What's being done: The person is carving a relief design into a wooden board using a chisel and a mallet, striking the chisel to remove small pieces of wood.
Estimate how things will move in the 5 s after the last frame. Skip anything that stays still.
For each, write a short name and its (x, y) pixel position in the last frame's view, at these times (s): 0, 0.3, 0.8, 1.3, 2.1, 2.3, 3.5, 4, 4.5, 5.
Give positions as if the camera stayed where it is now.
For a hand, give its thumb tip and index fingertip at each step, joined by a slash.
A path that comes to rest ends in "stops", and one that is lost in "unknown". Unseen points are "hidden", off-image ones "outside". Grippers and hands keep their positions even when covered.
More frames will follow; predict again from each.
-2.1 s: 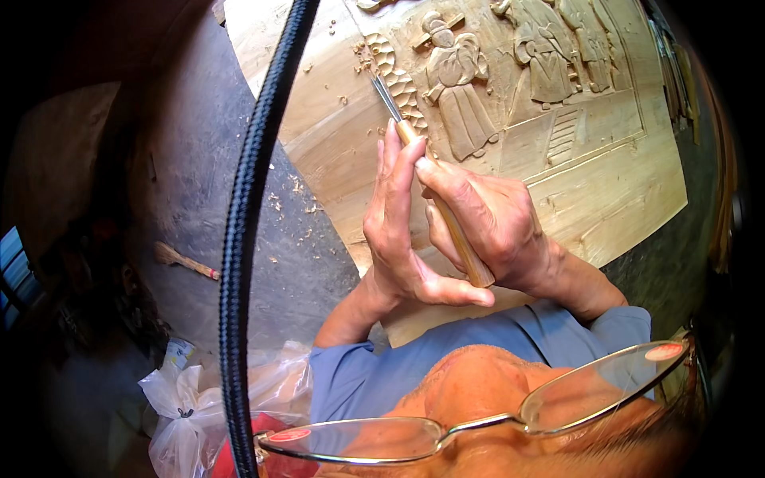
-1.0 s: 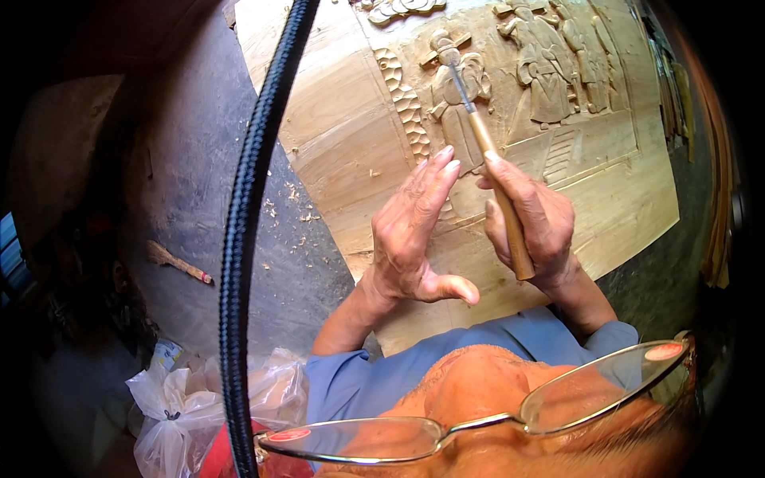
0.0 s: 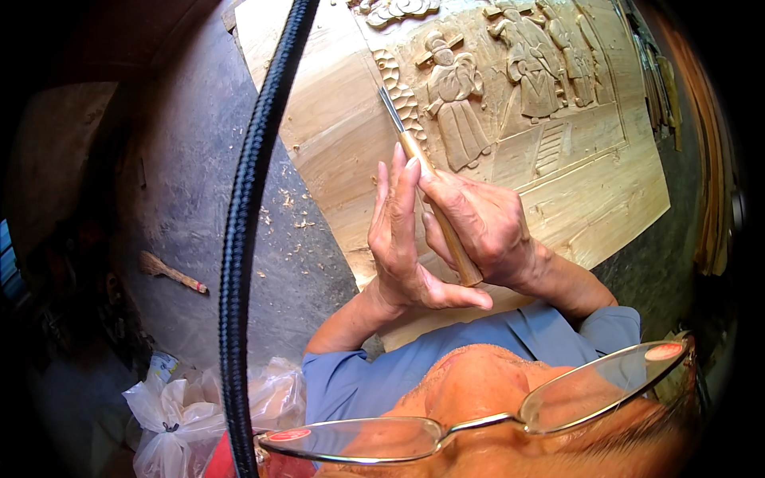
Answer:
wooden-handled carving gouge: (427, 182) (425, 181) (416, 175) (411, 163) (424, 166) (425, 168) (414, 156) (464, 118) (606, 158) (607, 176)
right hand: (437, 213)/(425, 174) (437, 212)/(425, 175) (418, 205)/(414, 162) (418, 189)/(408, 152) (436, 190)/(423, 158) (438, 191)/(423, 158) (425, 177)/(408, 137) (464, 135)/(459, 93) (597, 170)/(604, 154) (604, 194)/(605, 170)

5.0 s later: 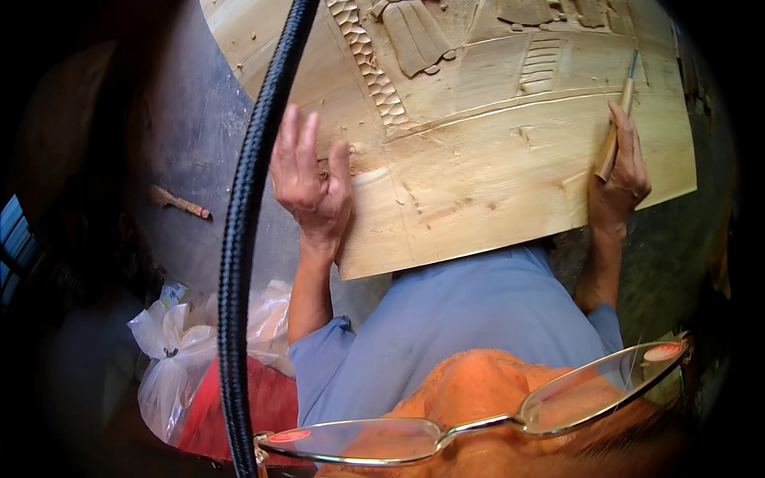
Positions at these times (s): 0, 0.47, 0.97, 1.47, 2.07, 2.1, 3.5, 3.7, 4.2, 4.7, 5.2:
wooden-handled carving gouge: (620, 117) (615, 113) (617, 109) (592, 118) stops
left hand: (344, 141)/(318, 120) (356, 128)/(335, 94) (384, 62)/(380, 53) (459, 154)/(423, 153) (505, 105)/(485, 71) (503, 105)/(486, 71) (498, 104)/(488, 74) (500, 107)/(487, 78) (501, 105)/(490, 75) (505, 107)/(493, 77) (513, 107)/(495, 79)
right hand: (613, 134)/(613, 102) (623, 147)/(619, 105) (630, 155)/(635, 119) (618, 161)/(623, 125) (692, 146)/(699, 139) (696, 141)/(701, 135) (640, 15)/(644, 15) (630, 9)/(634, 10) unknown

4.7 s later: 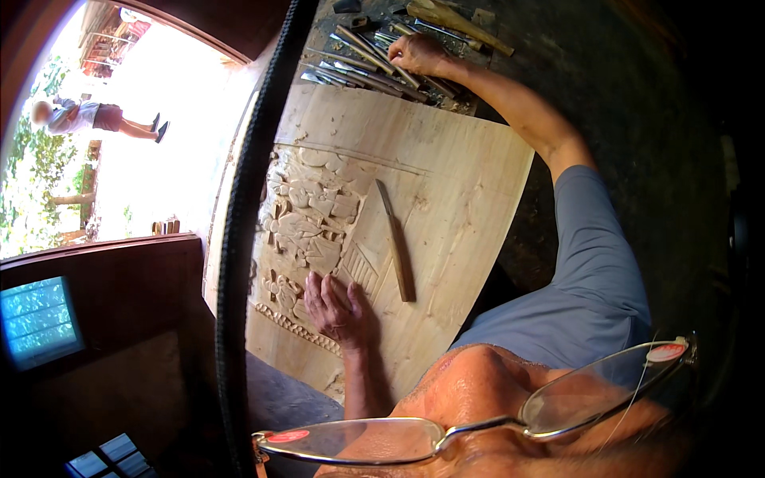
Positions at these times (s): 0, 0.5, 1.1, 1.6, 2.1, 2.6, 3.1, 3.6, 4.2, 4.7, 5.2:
slim dark metal chisel: (448, 33) (448, 33) (448, 33) (448, 33) (448, 33) (407, 14) outside outside (410, 262) (318, 358) (321, 393)
wooden mallet: (457, 23) (457, 23) (457, 23) (457, 23) (457, 23) (457, 23) (457, 23) (457, 23) (457, 23) (457, 23) (435, 24)
left hand: (352, 284)/(329, 277) (352, 283)/(329, 278) (351, 285)/(329, 278) (351, 286)/(329, 279) (352, 285)/(329, 279) (350, 287)/(326, 278) (350, 286)/(327, 276) (347, 279)/(326, 271) (394, 299)/(368, 291) (338, 351)/(332, 347) (321, 390)/(319, 383)
right hand: (394, 62)/(392, 58) (389, 74)/(386, 73) (371, 82)/(361, 76) (357, 89)/(346, 85) (349, 75)/(348, 63) (342, 61)/(348, 56) (353, 3)/(360, 5) outside (391, 295)/(393, 286) (422, 4)/outside (446, 35)/(460, 31)

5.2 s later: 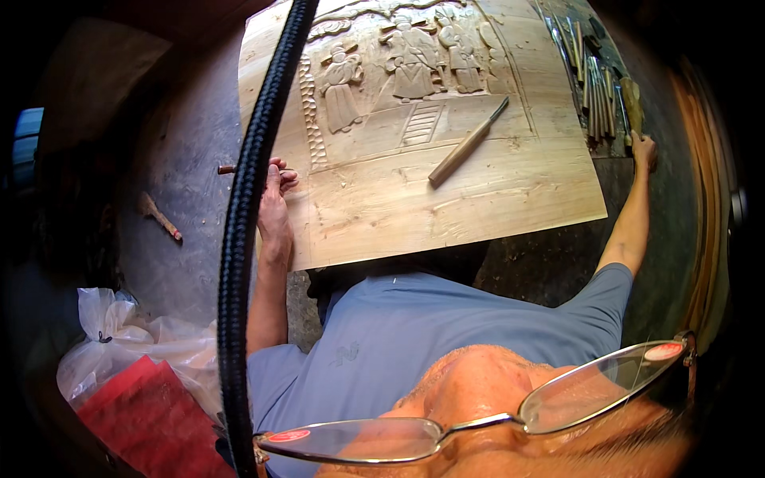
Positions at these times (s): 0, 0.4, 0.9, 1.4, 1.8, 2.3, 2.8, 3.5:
slim dark metal chisel: (265, 171) (282, 144) (264, 111) (261, 98) (294, 57) (298, 55) (305, 56) (312, 46)
wooden mallet: (635, 116) (669, 131) (668, 171) (554, 130) (523, 129) (485, 77) (441, 25) outside
left hand: (274, 165)/(279, 159) (292, 144)/(292, 136) (285, 109)/(288, 106) (290, 101)/(293, 97) (308, 62)/(311, 55) (311, 59)/(311, 54) (316, 62)/(318, 57) (322, 57)/(324, 55)
right hand: (632, 128)/(639, 140) (666, 142)/(662, 154) (686, 164)/(673, 133) (534, 138)/(535, 121) (493, 142)/(500, 124) (459, 95)/(469, 73) (420, 36)/outside outside

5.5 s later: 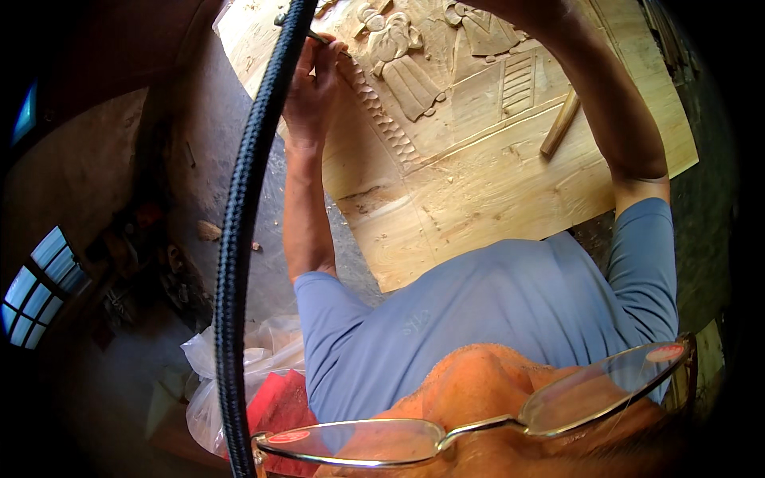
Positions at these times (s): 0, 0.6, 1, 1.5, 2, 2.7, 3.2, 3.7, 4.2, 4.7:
slim dark metal chisel: (314, 36) (321, 31) (344, 30) (321, 34) (319, 36) (341, 38) (351, 45) (344, 40) (352, 48) (382, 69)
wooden mallet: hidden hidden (279, 1) hidden hidden (351, 19) (356, 28) (359, 33) (355, 36) (368, 33)
left hand: (336, 44)/(336, 42) (341, 39)/(339, 36) (355, 41)/(348, 41) (343, 46)/(340, 42) (341, 45)/(341, 42) (349, 52)/(349, 50) (356, 57)/(352, 56) (353, 52)/(351, 51) (357, 57)/(353, 55) (376, 63)/(376, 59)

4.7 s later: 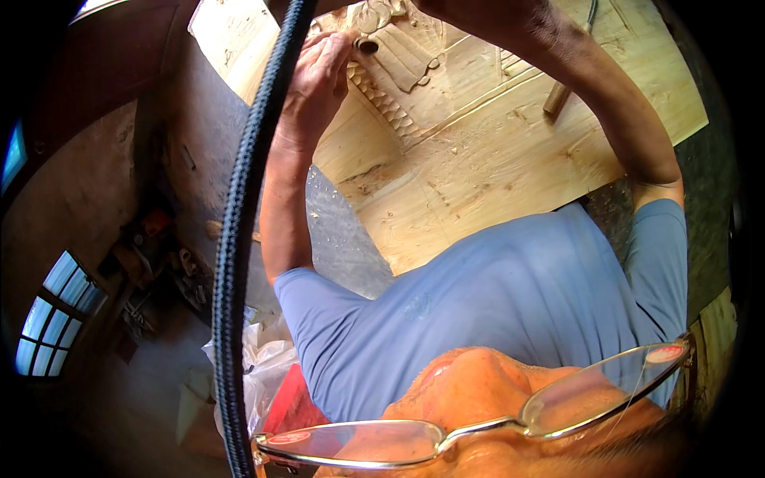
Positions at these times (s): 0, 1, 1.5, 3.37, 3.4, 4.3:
slim dark metal chisel: (361, 44) hidden hidden (305, 49) (305, 50) (326, 56)
wooden mallet: (332, 5) (368, 8) outside (415, 11) (415, 12) (362, 20)
left hand: (354, 39)/(354, 35) (339, 39)/(335, 39) (351, 36)/(349, 29) (328, 50)/(333, 43) (328, 51)/(333, 43) (341, 55)/(335, 54)
right hand: outside outside outside (407, 6)/outside (406, 4)/outside outside

